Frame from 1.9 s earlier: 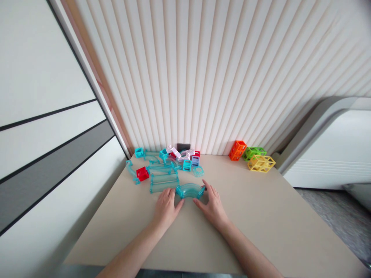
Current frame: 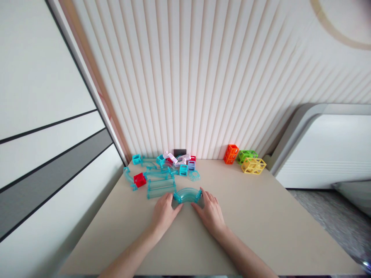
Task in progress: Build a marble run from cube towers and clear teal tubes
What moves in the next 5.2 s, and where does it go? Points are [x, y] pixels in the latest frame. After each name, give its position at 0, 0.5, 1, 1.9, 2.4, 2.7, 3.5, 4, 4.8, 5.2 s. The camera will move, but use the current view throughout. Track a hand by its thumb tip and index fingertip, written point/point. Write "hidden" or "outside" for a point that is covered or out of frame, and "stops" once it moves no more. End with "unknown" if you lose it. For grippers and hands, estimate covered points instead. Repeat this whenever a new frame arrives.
curved clear teal tube: [188, 195] [188, 195] [198, 191] [219, 166] [215, 162] [214, 160] stops
left hand: [179, 202]/[176, 197] [179, 202]/[176, 197] [187, 199]/[184, 195] [211, 171]/[208, 168] [208, 166]/[205, 163] [208, 165]/[204, 162] [208, 163]/[204, 160] [208, 163]/[205, 160] [170, 182]/[173, 177] [169, 186]/[168, 180]
right hand: [195, 202]/[198, 189] [196, 203]/[198, 194] [204, 199]/[206, 192] [223, 172]/[224, 170] [219, 167]/[221, 164] [219, 164]/[221, 162] [218, 163]/[221, 161] [218, 164]/[222, 162] [213, 176]/[211, 172] [201, 183]/[198, 172]

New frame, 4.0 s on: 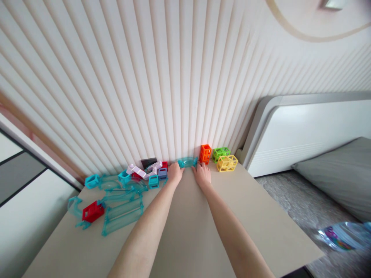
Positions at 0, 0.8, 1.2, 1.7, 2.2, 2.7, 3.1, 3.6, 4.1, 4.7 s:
straight teal half-tube: [123, 210] [129, 206] [129, 205] [134, 215] [139, 220] [144, 215] [145, 212] [147, 204] [146, 204] [138, 216]
straight teal half-tube: [122, 222] [130, 217] [131, 216] [135, 228] [138, 236] [141, 234] [139, 241] [133, 240] [141, 226] [136, 230]
left hand: [183, 168]/[179, 165] [133, 205]/[138, 196] [135, 209]/[134, 201] [141, 218]/[144, 207] [132, 215]/[137, 207] [132, 217]/[141, 208] [133, 219]/[141, 206] [124, 241]/[131, 217] [139, 227]/[138, 210] [133, 218]/[137, 205]
right hand: [193, 167]/[197, 164] [187, 184]/[186, 179] [174, 195]/[170, 184] [170, 198]/[166, 191] [156, 228]/[150, 223] [160, 216]/[157, 214] [164, 211]/[160, 205] [167, 205]/[163, 200] [167, 204]/[164, 200] [161, 214]/[159, 209]

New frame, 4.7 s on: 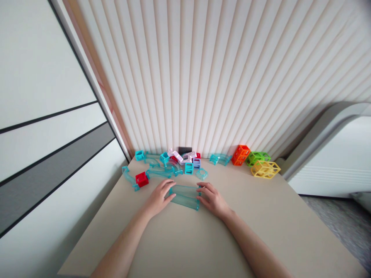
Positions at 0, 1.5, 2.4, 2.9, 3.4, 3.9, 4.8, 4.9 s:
straight teal half-tube: [185, 201] [184, 197] [184, 191] stops
wavy teal half-tube: [170, 171] [170, 171] [170, 171] [170, 171] [170, 171] [167, 170] [176, 172] [177, 174]
left hand: [173, 193]/[177, 183] [170, 199]/[174, 184] [171, 192]/[172, 179] [147, 187]/[149, 184] [137, 186]/[137, 178] [138, 186]/[140, 183] stops
right hand: [199, 197]/[197, 192] [196, 200]/[192, 188] [197, 195]/[196, 179] [200, 196]/[201, 179] [170, 180]/[166, 174] [166, 170]/[164, 171] [180, 166]/[175, 167] [181, 176]/[178, 173]

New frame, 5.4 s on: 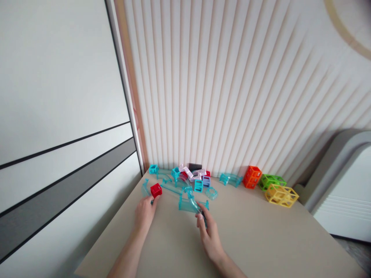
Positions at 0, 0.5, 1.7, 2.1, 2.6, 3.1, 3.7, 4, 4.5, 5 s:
wavy teal half-tube: [147, 191] [149, 187] [180, 203] [195, 206] [196, 208] [193, 209] [191, 230] stops
wavy teal half-tube: [197, 207] [199, 208] [191, 216] [196, 211] [196, 214] [194, 217] [191, 235] stops
left hand: [157, 197]/[154, 204] [162, 203]/[166, 197] [174, 198]/[175, 192] [180, 203]/[183, 198] [177, 206]/[181, 201] [176, 205]/[181, 206] [181, 240]/[180, 221] [180, 237]/[180, 215] [168, 215]/[175, 210] [168, 214]/[175, 213]
right hand: [199, 214]/[195, 204] [204, 210]/[200, 199] [199, 213]/[199, 198] [215, 209]/[214, 195] [214, 211]/[210, 196] [210, 223]/[212, 205] [206, 244]/[203, 226] [208, 240]/[203, 222] [180, 182]/[179, 176] [181, 178]/[178, 173]

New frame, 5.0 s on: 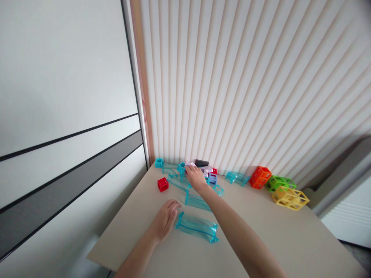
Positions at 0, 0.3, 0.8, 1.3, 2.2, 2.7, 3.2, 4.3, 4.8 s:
curved teal half-tube: [187, 177] [189, 168] [198, 163] [214, 169] [230, 220] [230, 220] [230, 220] [230, 220] [241, 224]
curved teal half-tube: hidden hidden hidden hidden hidden [192, 178] [194, 169] [242, 215] [241, 220]
left hand: [176, 209]/[183, 208] [177, 208]/[182, 207] [176, 208]/[182, 207] [177, 208]/[182, 207] [176, 209]/[182, 208] [175, 208]/[181, 207] [174, 208]/[179, 203] [234, 219]/[237, 210] [234, 223]/[232, 218]
right hand: [188, 173]/[185, 168] [191, 169]/[188, 160] [199, 167]/[199, 155] [214, 171]/[215, 163] [218, 195]/[215, 187] [195, 180]/[190, 178] [199, 171]/[195, 170] [254, 231]/[251, 218] [251, 233]/[248, 221]

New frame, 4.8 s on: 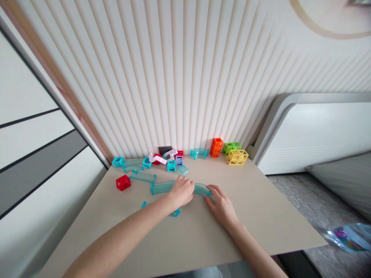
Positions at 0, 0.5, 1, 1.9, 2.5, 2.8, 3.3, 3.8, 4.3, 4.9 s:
left hand: [194, 193]/[193, 189] [194, 192]/[192, 187] [192, 192]/[190, 186] [196, 193]/[194, 181] [158, 179]/[160, 172] [128, 181]/[137, 176] [137, 181]/[143, 180] [139, 179]/[142, 179] [136, 180]/[141, 180] [139, 177]/[143, 177]
right hand: [206, 195]/[204, 187] [208, 193]/[207, 184] [205, 193]/[205, 185] [210, 193]/[212, 183] [210, 193]/[215, 181] [208, 193]/[215, 179] [209, 192]/[212, 182] stops

